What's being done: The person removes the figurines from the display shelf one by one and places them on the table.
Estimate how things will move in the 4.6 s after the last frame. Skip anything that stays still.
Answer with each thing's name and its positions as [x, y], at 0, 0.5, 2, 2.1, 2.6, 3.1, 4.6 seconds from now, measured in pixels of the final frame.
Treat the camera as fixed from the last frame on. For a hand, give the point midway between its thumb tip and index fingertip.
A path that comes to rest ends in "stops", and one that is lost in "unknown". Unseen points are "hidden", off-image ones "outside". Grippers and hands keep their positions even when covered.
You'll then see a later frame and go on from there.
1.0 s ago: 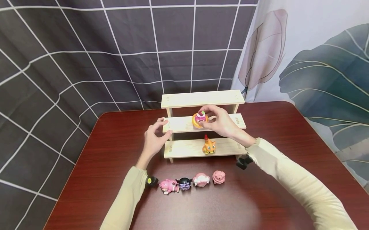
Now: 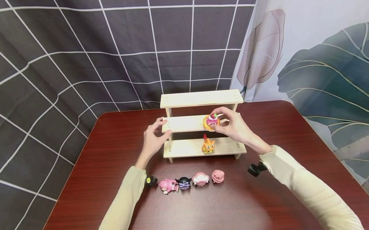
pink bear figurine in orange tart: [212, 122] [218, 127] [234, 145] [235, 146] [237, 153] [237, 158] [234, 170]
right hand: [214, 121] [221, 126] [237, 145] [238, 146] [240, 154] [240, 159] [236, 171]

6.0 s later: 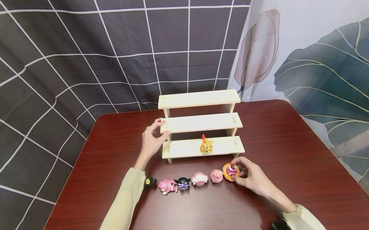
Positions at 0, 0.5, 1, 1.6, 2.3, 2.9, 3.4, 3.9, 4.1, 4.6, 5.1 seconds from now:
orange cat figurine with red-tipped tail: [206, 146] [206, 146] [206, 146] [206, 146] [207, 146] [207, 146] [210, 147] [218, 148] [221, 148] [231, 150] [239, 153]
right hand: [235, 173] [238, 169] [231, 153] [219, 147] [210, 147] [209, 148] [213, 149] [221, 151] [225, 151] [234, 153] [243, 156]

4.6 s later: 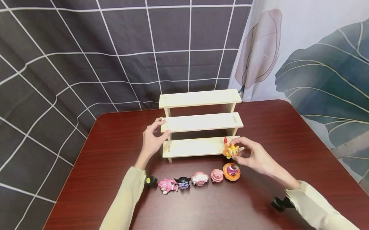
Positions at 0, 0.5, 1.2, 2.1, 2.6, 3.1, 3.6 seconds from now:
orange cat figurine with red-tipped tail: [231, 150] [239, 153] [248, 160] [254, 167] [251, 169] stops
right hand: [234, 153] [243, 156] [252, 162] [259, 169] [255, 172] [252, 173] [252, 173]

